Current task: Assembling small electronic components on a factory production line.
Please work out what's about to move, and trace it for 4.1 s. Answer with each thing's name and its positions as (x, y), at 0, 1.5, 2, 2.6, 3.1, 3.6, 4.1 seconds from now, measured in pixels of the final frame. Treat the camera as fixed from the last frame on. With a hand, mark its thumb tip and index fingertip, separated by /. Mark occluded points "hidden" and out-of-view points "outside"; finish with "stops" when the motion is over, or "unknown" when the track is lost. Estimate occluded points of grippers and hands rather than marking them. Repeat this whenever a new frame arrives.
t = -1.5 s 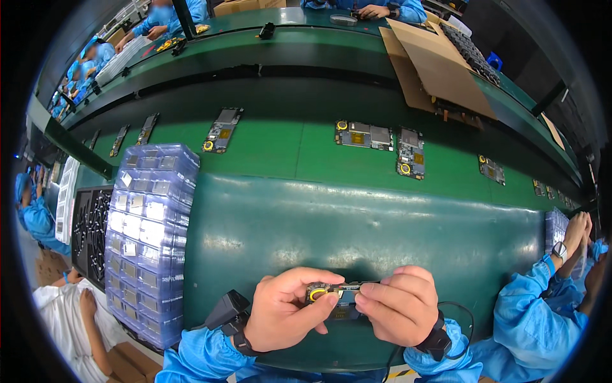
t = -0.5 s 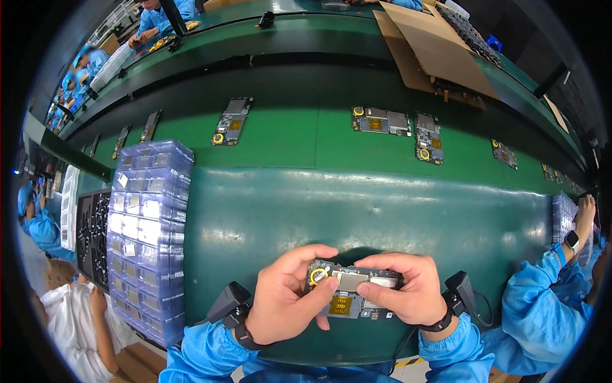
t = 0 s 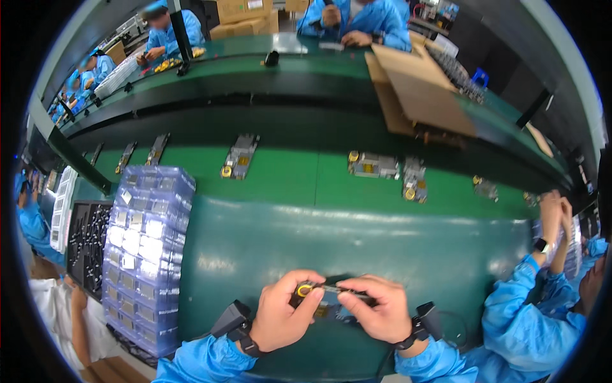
circuit board with yellow ring: (333, 299) (275, 150) stops
left hand: (319, 292)/(318, 276) (296, 236)/(301, 222) (284, 221)/(299, 212) (314, 233)/(322, 238) (324, 247)/(328, 243) (322, 249)/(327, 248) (318, 251)/(324, 243)
right hand: (341, 299)/(341, 284) (153, 220)/(158, 215) (286, 198)/(285, 194) (332, 255)/(330, 247) (339, 257)/(340, 249) (339, 264)/(338, 254) (330, 260)/(331, 247)

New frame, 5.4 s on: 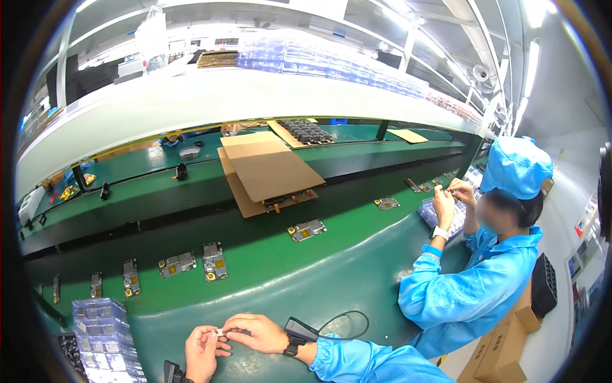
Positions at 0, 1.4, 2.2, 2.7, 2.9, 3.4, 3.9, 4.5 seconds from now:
circuit board with yellow ring: (131, 278) (144, 271) (150, 277) (144, 276) (156, 287) (175, 298) (181, 294) (227, 346)
small metal shield cover: (219, 332) (230, 310) (231, 314) (228, 313) (232, 311) (349, 170) (394, 169) (227, 344)
left hand: (214, 333)/(217, 330) (164, 290)/(149, 276) (160, 291)/(142, 272) (147, 287)/(139, 275) (158, 301)/(148, 288) (171, 312)/(163, 299) (177, 308)/(170, 296) (213, 341)/(215, 332)
right hand: (231, 334)/(225, 328) (239, 316)/(237, 308) (240, 320)/(237, 310) (236, 317)/(234, 306) (237, 316)/(235, 305) (347, 185)/(379, 195) (395, 172)/(403, 176) (240, 350)/(234, 342)

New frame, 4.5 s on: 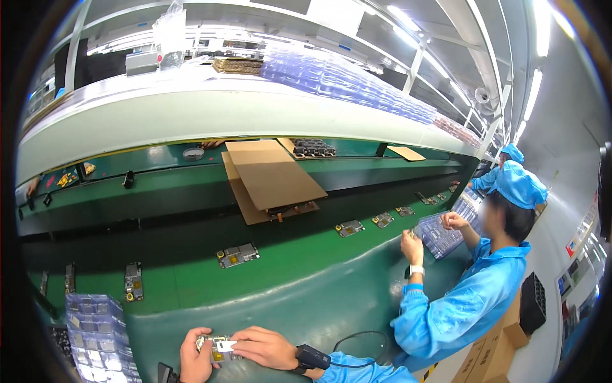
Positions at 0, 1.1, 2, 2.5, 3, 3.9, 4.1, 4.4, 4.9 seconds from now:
circuit board with yellow ring: (220, 348) (235, 367) (236, 369) (234, 368) (234, 370) (235, 367) (222, 371) (222, 365) (226, 360)
small metal shield cover: (226, 346) (235, 365) (238, 366) (237, 366) (235, 366) (235, 363) (224, 366) (224, 362) (226, 357)
left hand: (211, 343)/(212, 334) (224, 370)/(223, 352) (227, 371)/(225, 355) (228, 369)/(226, 356) (229, 370)/(223, 359) (231, 369)/(229, 360) (214, 368)/(211, 359) (219, 362)/(216, 352) (220, 361)/(215, 347)
right hand: (238, 352)/(233, 344) (251, 370)/(241, 363) (254, 373)/(243, 366) (252, 372)/(241, 365) (252, 373)/(240, 365) (245, 358)/(241, 349) (235, 368)/(225, 355) (236, 365)/(228, 353) (233, 356)/(227, 349)

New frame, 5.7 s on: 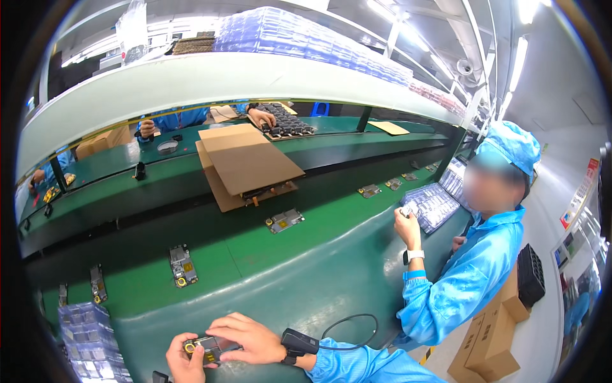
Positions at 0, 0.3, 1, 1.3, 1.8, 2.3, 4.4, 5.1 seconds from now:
circuit board with yellow ring: (210, 349) (215, 353) (211, 357) (206, 348) (278, 269) (238, 255) (192, 249) (192, 249)
circuit board with yellow ring: (183, 265) (183, 265) (183, 265) (183, 265) (183, 265) (186, 311) (220, 345) (219, 372)
left hand: (202, 346)/(199, 336) (205, 347)/(203, 336) (201, 346)/(203, 340) (190, 342)/(191, 333) (211, 273)/(180, 256) (195, 334)/(173, 305) (216, 357)/(211, 340) (209, 363)/(216, 362)
right hand: (224, 351)/(212, 332) (220, 349)/(212, 334) (215, 346)/(210, 338) (219, 355)/(203, 334) (279, 289)/(280, 261) (257, 269)/(249, 240) (225, 369)/(210, 363) (231, 367)/(217, 361)

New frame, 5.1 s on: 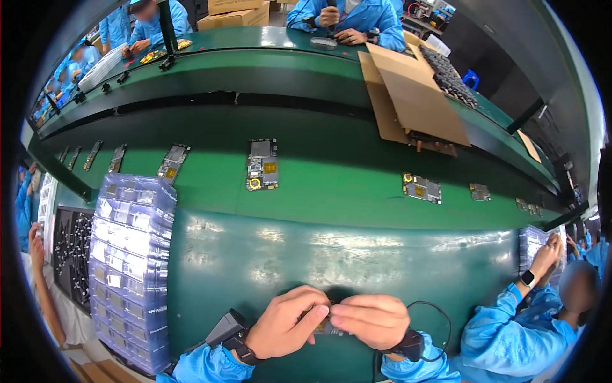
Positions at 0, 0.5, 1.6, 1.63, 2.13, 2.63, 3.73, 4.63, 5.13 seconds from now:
circuit board with yellow ring: (331, 321) (325, 323) (324, 322) (325, 321) (325, 324) (322, 325) (319, 316) (318, 322) (312, 319)
left hand: (325, 307)/(328, 305) (317, 307)/(317, 305) (303, 323)/(320, 305) (305, 323)/(321, 306) (307, 325)/(322, 309) (313, 324)/(319, 311) (308, 314)/(311, 304) (309, 323)/(313, 308) (304, 319)/(309, 308)
right hand: (346, 319)/(341, 311) (346, 321)/(329, 309) (334, 333)/(332, 327) (334, 333)/(331, 327) (334, 332)/(331, 325) (333, 332)/(328, 325) (324, 326)/(322, 316) (325, 326)/(321, 320) (325, 324)/(316, 319)

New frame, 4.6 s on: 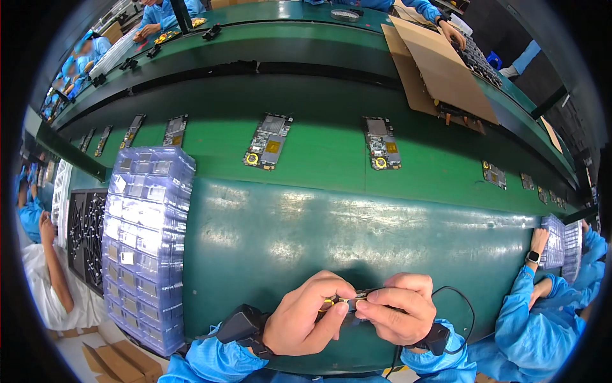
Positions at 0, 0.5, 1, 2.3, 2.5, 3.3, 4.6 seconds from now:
circuit board with yellow ring: (354, 304) (347, 301) (351, 299) (338, 294) (338, 298) (250, 138) (238, 150)
small metal shield cover: (354, 302) (348, 298) (346, 293) (335, 287) (336, 291) hidden hidden
left hand: (344, 306)/(351, 290) (339, 301)/(346, 289) (335, 291)/(338, 281) (325, 294)/(320, 271) (327, 281)/(323, 262) (294, 209)/(275, 191) (313, 221)/(317, 211)
right hand: (359, 308)/(358, 302) (358, 306)/(352, 301) (352, 297)/(353, 287) (340, 296)/(338, 283) (345, 287)/(343, 280) (268, 143)/(274, 102) (161, 195)/(160, 182)

